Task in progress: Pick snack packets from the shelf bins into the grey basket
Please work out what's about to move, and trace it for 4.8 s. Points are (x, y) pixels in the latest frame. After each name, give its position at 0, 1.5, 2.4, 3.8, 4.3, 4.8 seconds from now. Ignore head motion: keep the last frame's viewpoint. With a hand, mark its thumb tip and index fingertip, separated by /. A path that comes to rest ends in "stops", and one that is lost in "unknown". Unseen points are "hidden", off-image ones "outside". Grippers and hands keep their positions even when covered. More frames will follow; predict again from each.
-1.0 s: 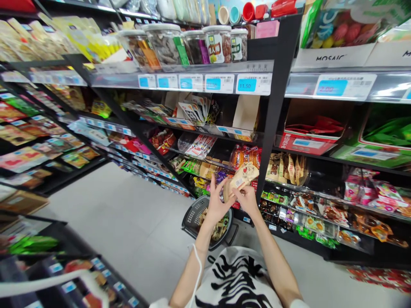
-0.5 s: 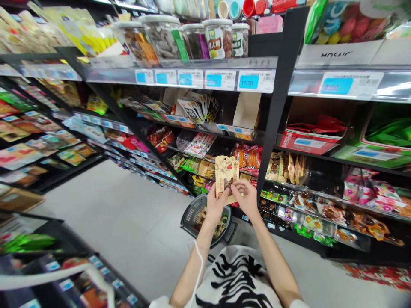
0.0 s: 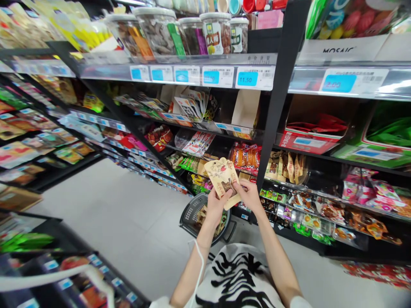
beige snack packets: (223, 180) (271, 200) (299, 168) (290, 163) hidden hidden
left hand: (232, 190)/(226, 183) (268, 209)/(268, 201) (262, 215)/(266, 212) (257, 210)/(260, 208) stops
right hand: (234, 184)/(233, 191) (279, 216)/(275, 220) (299, 176)/(299, 172) (283, 173)/(283, 169) (282, 168)/(282, 167) (281, 170)/(282, 165)

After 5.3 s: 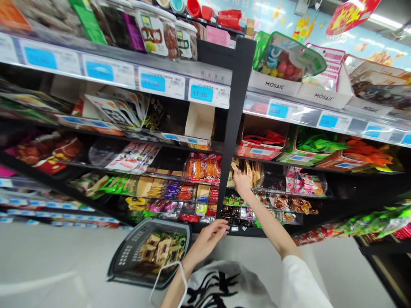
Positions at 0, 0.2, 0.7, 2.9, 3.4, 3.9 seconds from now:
right hand: (239, 177)/(236, 169) (242, 176)/(239, 169) (248, 174)/(247, 174) unknown

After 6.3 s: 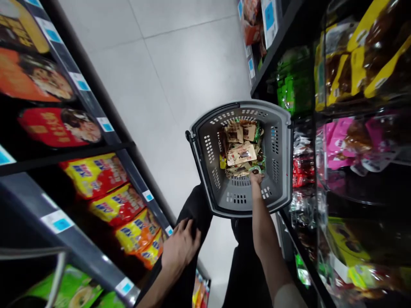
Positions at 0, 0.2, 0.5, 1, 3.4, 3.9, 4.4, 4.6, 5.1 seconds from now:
small green packet with dark round snack: (255, 170) (254, 169) (250, 173) (242, 173) hidden hidden hidden hidden hidden
right hand: (251, 173)/(260, 174) (250, 169)/(259, 170) (247, 174)/(253, 171) (238, 173)/(247, 169) unknown

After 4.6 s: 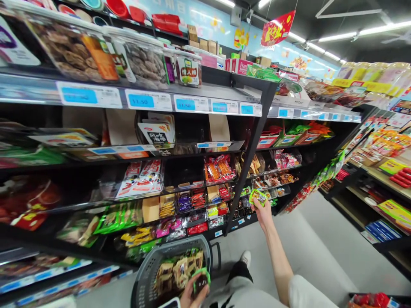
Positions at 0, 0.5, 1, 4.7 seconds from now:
small green packet with dark round snack: (200, 282) (197, 287) (199, 286) (255, 208)
left hand: (207, 282)/(201, 275) (206, 287)/(199, 278) (208, 285)/(201, 276) (261, 209)/(249, 205)
right hand: (254, 198)/(255, 197) (252, 195)/(257, 189) (250, 201)/(250, 195) (263, 202)/(260, 211)

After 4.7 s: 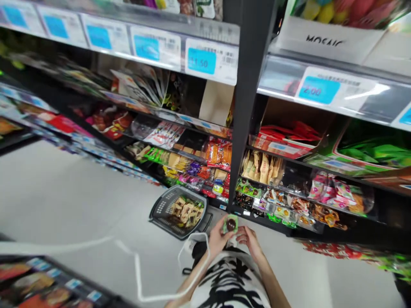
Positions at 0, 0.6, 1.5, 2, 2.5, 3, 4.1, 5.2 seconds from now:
small green packet with dark round snack: (231, 224) (243, 221) (236, 216) (242, 222) (245, 223) (249, 225) (248, 225) hidden
left hand: (234, 232)/(229, 216) (246, 230)/(240, 209) (239, 223)/(236, 209) (236, 225)/(239, 219) (238, 230)/(238, 222) (242, 236)/(251, 237) (245, 235)/(247, 221) (232, 245)/(236, 244)
right hand: (245, 225)/(238, 230) (250, 221)/(248, 224) (244, 218)/(246, 212) (247, 217)/(245, 220) (252, 219)/(249, 219) (258, 222)/(248, 214) (244, 236)/(248, 215) (248, 189)/(249, 190)

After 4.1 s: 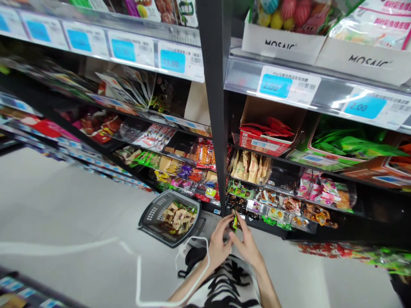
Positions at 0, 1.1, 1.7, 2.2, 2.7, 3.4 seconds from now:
left hand: (232, 233)/(234, 219) (220, 245)/(224, 244) (187, 237)/(193, 233) (157, 229)/(162, 224) (152, 230)/(153, 234) (164, 230)/(155, 236)
right hand: (231, 234)/(235, 213) (239, 189)/(241, 190) unknown

